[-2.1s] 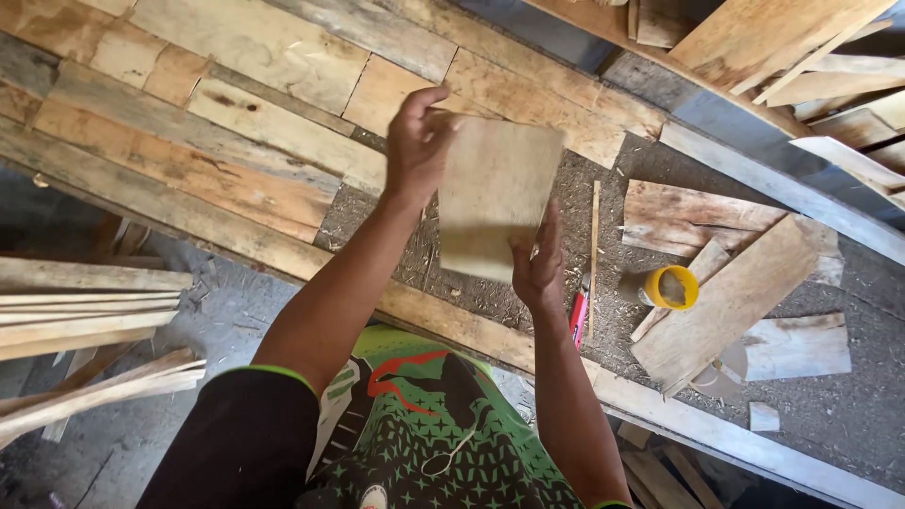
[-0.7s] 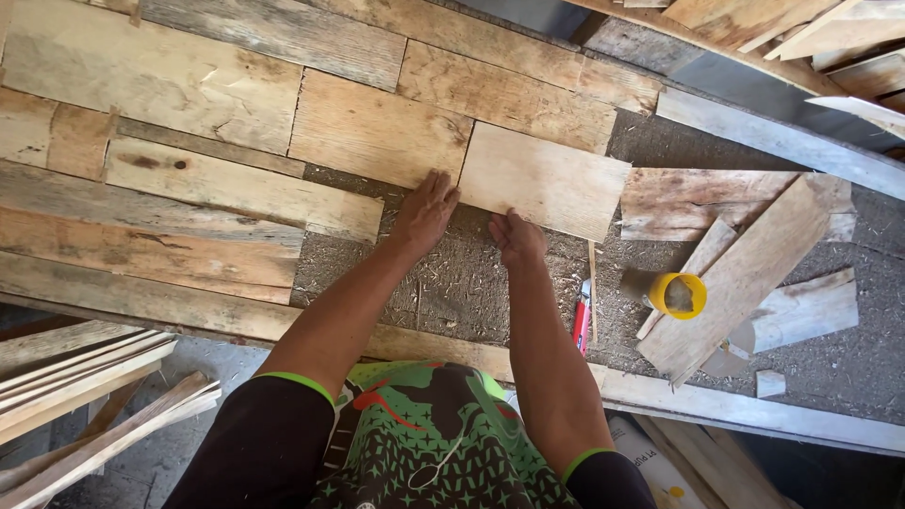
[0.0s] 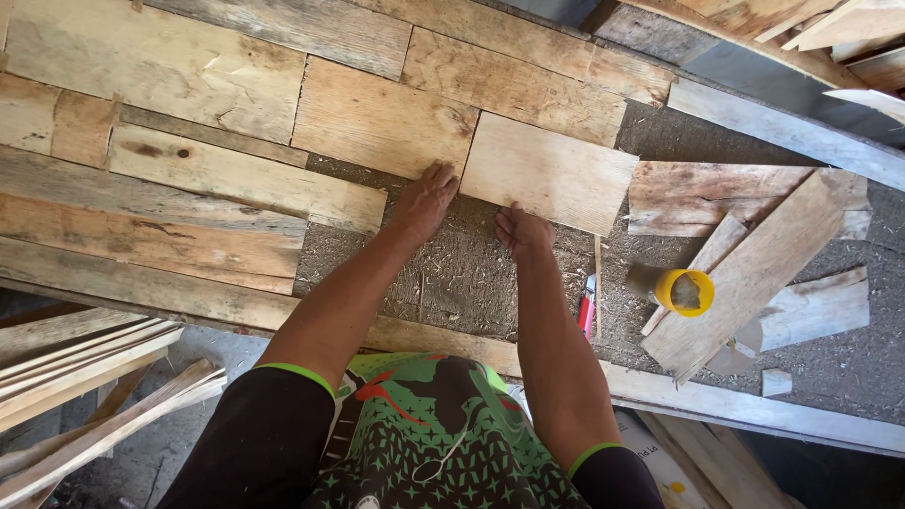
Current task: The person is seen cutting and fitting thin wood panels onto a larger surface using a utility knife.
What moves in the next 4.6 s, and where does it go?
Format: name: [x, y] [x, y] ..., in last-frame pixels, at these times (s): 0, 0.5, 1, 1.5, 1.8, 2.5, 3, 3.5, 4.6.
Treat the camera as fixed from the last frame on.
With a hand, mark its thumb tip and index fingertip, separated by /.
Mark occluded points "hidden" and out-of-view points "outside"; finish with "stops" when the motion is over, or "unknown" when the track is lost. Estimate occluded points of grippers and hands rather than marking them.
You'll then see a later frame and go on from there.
red utility knife: [587, 308] [587, 308] [587, 308] [587, 308] [587, 308] [587, 308] [585, 307] [603, 316] [610, 240]
left hand: [441, 189]/[454, 177] [432, 191]/[461, 180] [429, 192]/[459, 178] [429, 192]/[464, 181] [422, 194]/[462, 176] [423, 192]/[460, 177] [436, 192]/[462, 176] [432, 194]/[449, 183] [447, 220]/[452, 194]
right hand: [515, 202]/[511, 208] [516, 202]/[512, 207] [517, 201]/[513, 207] [515, 199]/[514, 207] [514, 199]/[511, 206] [520, 213]/[515, 219] [572, 308]/[605, 301] [595, 323]/[612, 316] [597, 232]/[604, 225]

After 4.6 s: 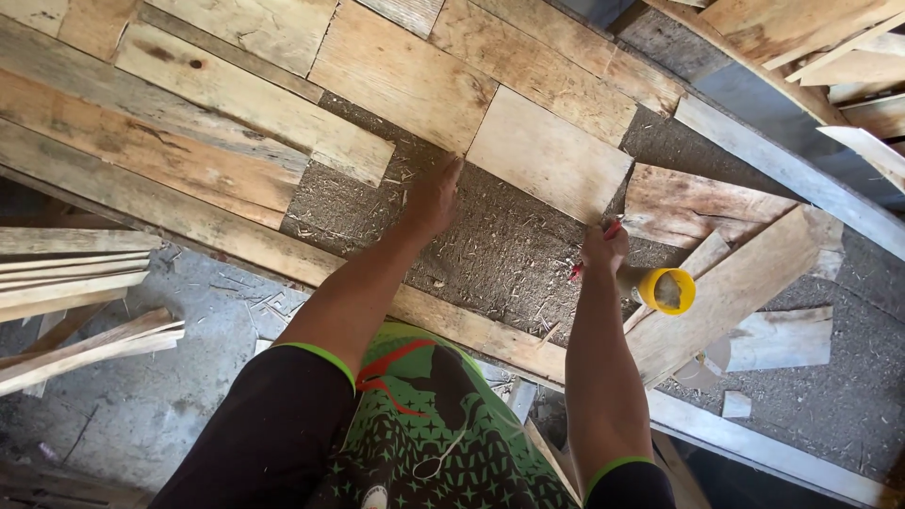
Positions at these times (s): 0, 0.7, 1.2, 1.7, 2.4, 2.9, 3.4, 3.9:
pale rectangular wood panel: [549, 154] [549, 154] [549, 154] [549, 154] [562, 152] [565, 157] [422, 214] [400, 212]
red utility knife: [604, 238] [596, 242] [601, 243] [603, 239] [626, 220] [616, 246] [487, 292] [459, 283]
left hand: [453, 183]/[462, 158] [481, 222]/[487, 185] [486, 228]/[491, 177] [486, 226]/[493, 176] [472, 213]/[468, 159] [401, 234]/[398, 210] [295, 245]/[285, 219] [291, 247]/[282, 222]
right hand: [594, 225]/[602, 220] [588, 239]/[597, 245] [592, 241]/[598, 247] [592, 239]/[605, 241] [616, 205]/[618, 217] [609, 223]/[614, 230] [479, 270]/[487, 272] [456, 264]/[465, 266]

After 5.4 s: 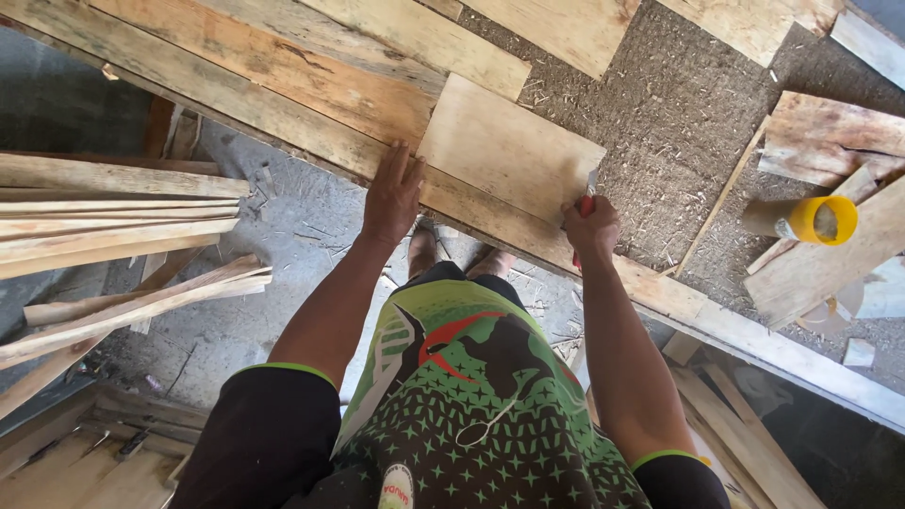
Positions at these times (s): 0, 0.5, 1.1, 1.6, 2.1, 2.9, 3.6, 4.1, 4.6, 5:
red utility knife: [584, 212] [585, 212] [587, 209] [580, 175] [491, 106] [483, 99] [483, 97] [495, 113] [491, 122] [499, 115]
left hand: [419, 183]/[421, 158] [419, 181]/[421, 160] [422, 181]/[424, 158] [422, 179]/[421, 159] [423, 179]/[423, 163] [429, 174]/[429, 161] [430, 174]/[430, 161] [432, 164]/[430, 154] [452, 103]/[424, 64] [453, 102]/[422, 65]
right hand: [565, 205]/[582, 211] [566, 203]/[580, 214] [567, 202]/[583, 211] [570, 180]/[579, 170] [502, 112]/[495, 103] [501, 108]/[490, 99] [500, 106]/[489, 96] [500, 118]/[497, 108] [497, 134]/[494, 113] [502, 128]/[501, 102]

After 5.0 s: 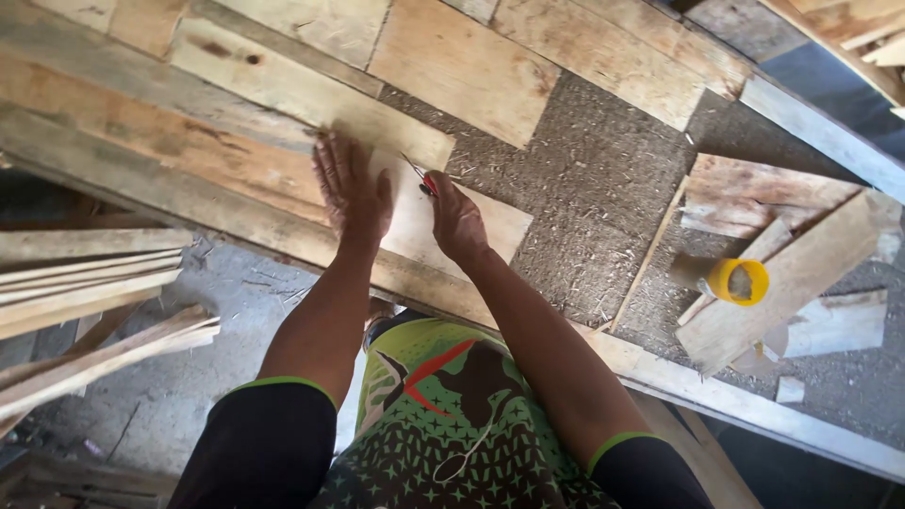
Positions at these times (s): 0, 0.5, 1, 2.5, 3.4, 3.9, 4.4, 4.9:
pale rectangular wood panel: [441, 215] [451, 227] [426, 236] stops
red utility knife: [430, 185] [469, 149] [465, 152] [462, 155] [403, 183] stops
left hand: [386, 169]/[351, 136] [398, 173]/[357, 141] [378, 187]/[337, 151] [375, 190]/[340, 158] [373, 192]/[332, 166] stops
right hand: [435, 196]/[431, 173] [462, 155]/[465, 160] [440, 165]/[450, 166] [437, 162]/[448, 161] [401, 192]/[396, 176] [404, 197]/[399, 181] [404, 194]/[395, 179] [412, 191]/[402, 182]

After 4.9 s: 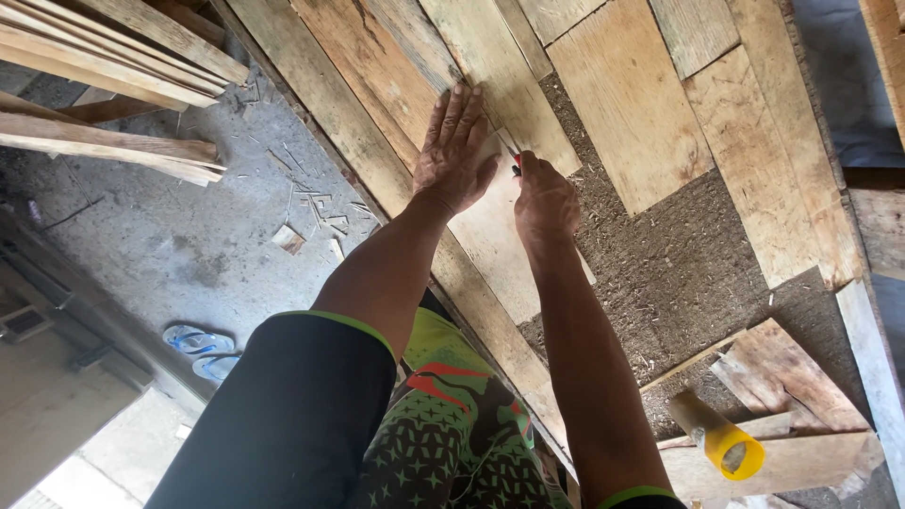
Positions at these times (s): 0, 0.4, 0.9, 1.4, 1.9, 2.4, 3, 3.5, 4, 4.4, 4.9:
pale rectangular wood panel: [506, 230] [512, 227] [528, 225] [574, 234] [656, 281] [610, 279] [619, 276] [620, 279] [621, 264] stops
red utility knife: [519, 164] [519, 159] [537, 160] [643, 219] [746, 300] [678, 293] [670, 280] [668, 280] [667, 257] [678, 262] [666, 262]
left hand: [497, 156]/[480, 111] [501, 154]/[485, 99] [504, 147]/[482, 87] [531, 218]/[523, 186] [615, 270]/[616, 246] [599, 270]/[592, 222] [540, 326]/[600, 309] [527, 339]/[597, 309] [536, 321]/[603, 290] [537, 305]/[602, 282] [537, 303]/[604, 281]
right hand: [526, 178]/[524, 164] [530, 170]/[528, 163] [533, 175]/[542, 164] [631, 223]/[645, 218] [738, 321]/[763, 300] [672, 306]/[685, 289] [670, 288]/[685, 275] [685, 294]/[663, 273] [649, 268]/[680, 256] [674, 275]/[682, 259] [654, 282]/[671, 261]

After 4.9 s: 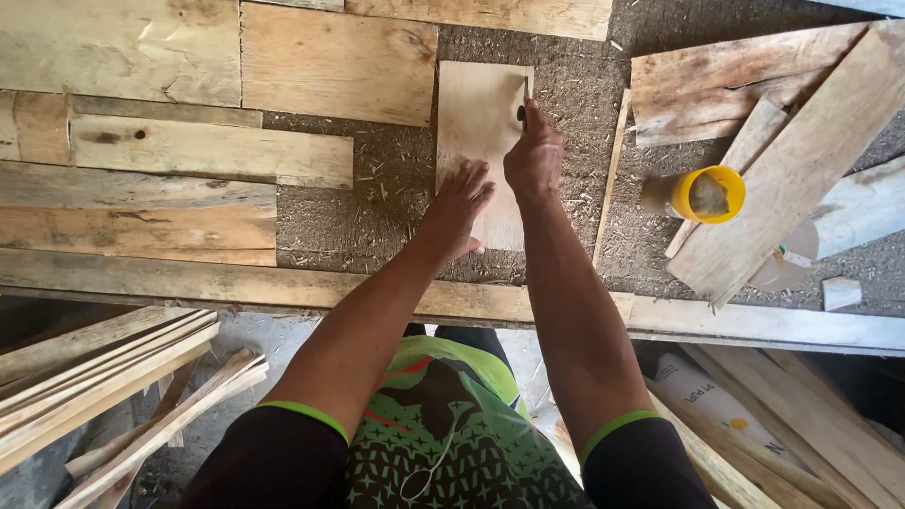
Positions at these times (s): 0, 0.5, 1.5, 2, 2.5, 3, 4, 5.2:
red utility knife: [526, 112] [528, 110] [527, 106] [527, 106] [526, 104] [526, 115] [526, 150] [525, 201]
right hand: [536, 134]/[530, 105] [540, 128]/[537, 99] [536, 132]/[536, 96] [537, 131]/[535, 96] [540, 136]/[533, 95] [534, 145]/[529, 106] [531, 183]/[532, 144] [537, 223]/[528, 191]

